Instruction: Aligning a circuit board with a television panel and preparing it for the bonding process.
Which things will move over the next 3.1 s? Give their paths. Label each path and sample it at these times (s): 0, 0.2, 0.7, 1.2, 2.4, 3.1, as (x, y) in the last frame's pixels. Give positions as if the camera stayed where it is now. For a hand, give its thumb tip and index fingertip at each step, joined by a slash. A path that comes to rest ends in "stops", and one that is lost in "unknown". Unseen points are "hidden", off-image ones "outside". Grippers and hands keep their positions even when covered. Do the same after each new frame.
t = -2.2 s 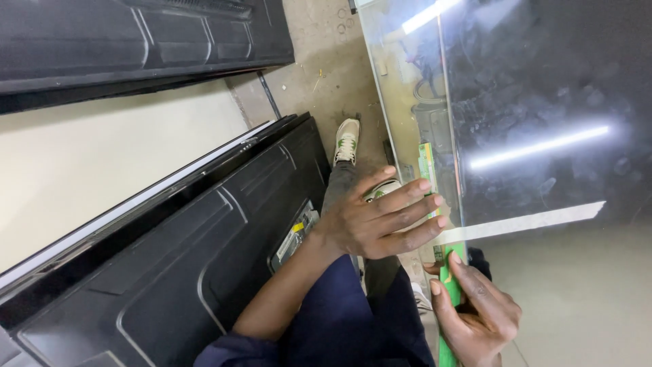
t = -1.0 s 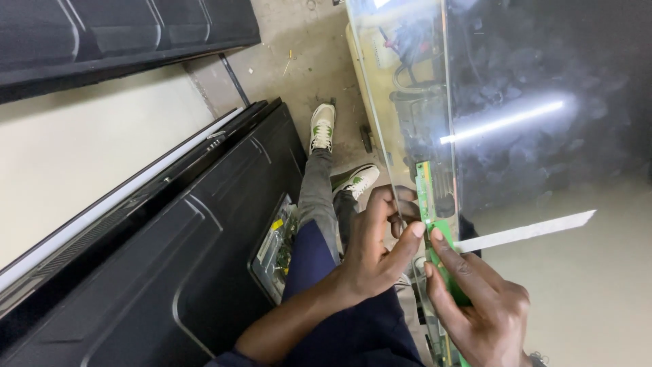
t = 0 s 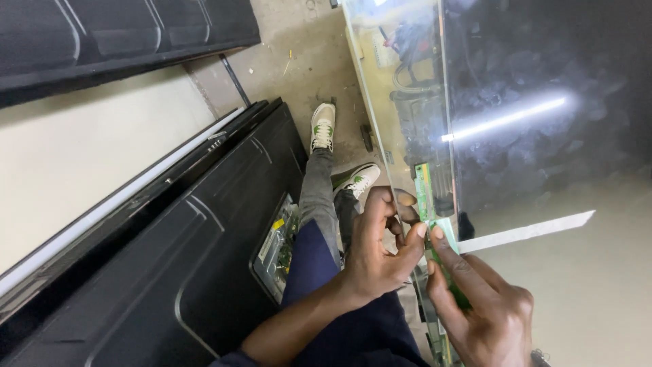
long green plastic strip tool: (458, 291) (459, 289) (457, 289) (464, 287) outside outside
left hand: (423, 227)/(412, 208) (425, 227)/(413, 207) (423, 228)/(412, 214) (428, 228)/(414, 213) (450, 289)/(368, 209) (426, 180)/(349, 115)
right hand: (432, 270)/(437, 234) (434, 269)/(439, 233) (430, 264)/(435, 228) (427, 238)/(438, 196) outside outside

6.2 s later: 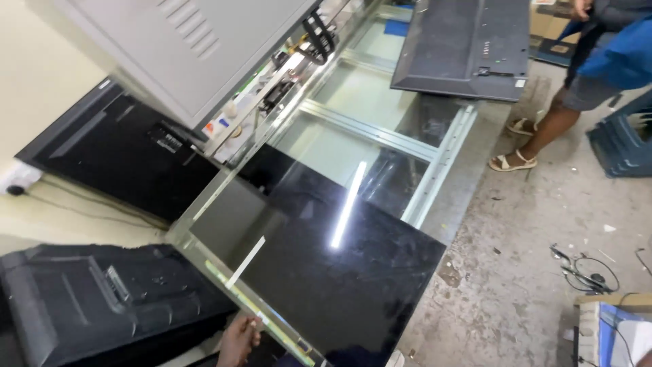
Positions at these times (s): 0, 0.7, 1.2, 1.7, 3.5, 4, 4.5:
black television panel with taped circuit board: (324, 260) (303, 237) (305, 239) (306, 225) (341, 196) (336, 190) (330, 179)
left hand: (252, 320)/(260, 320) (211, 238)/(209, 220) (217, 237)/(215, 218) (223, 215)/(223, 196) (295, 138)/(297, 124) (308, 133)/(309, 118) (326, 141)/(327, 123)
right hand: (606, 319)/(649, 313) (316, 313)/(342, 300) (303, 314)/(324, 299) (301, 304)/(324, 292) unknown

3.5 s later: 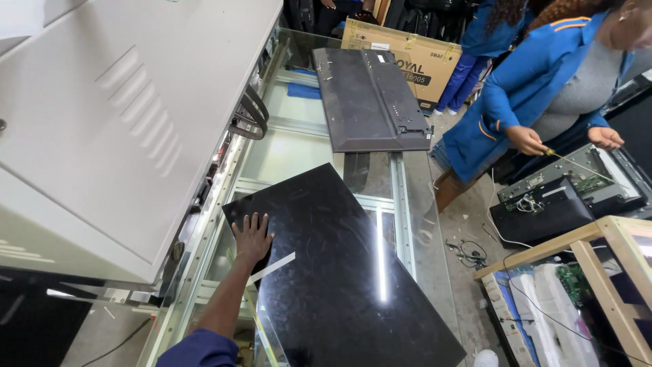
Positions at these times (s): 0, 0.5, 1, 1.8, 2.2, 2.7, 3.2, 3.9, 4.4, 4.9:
black television panel with taped circuit board: (336, 277) (329, 274) (330, 265) (302, 291) (312, 285) (291, 296) (262, 315) (183, 314) stops
left hand: (273, 233)/(267, 215) (287, 223)/(278, 205) (314, 227)/(306, 207) outside outside outside outside outside outside outside

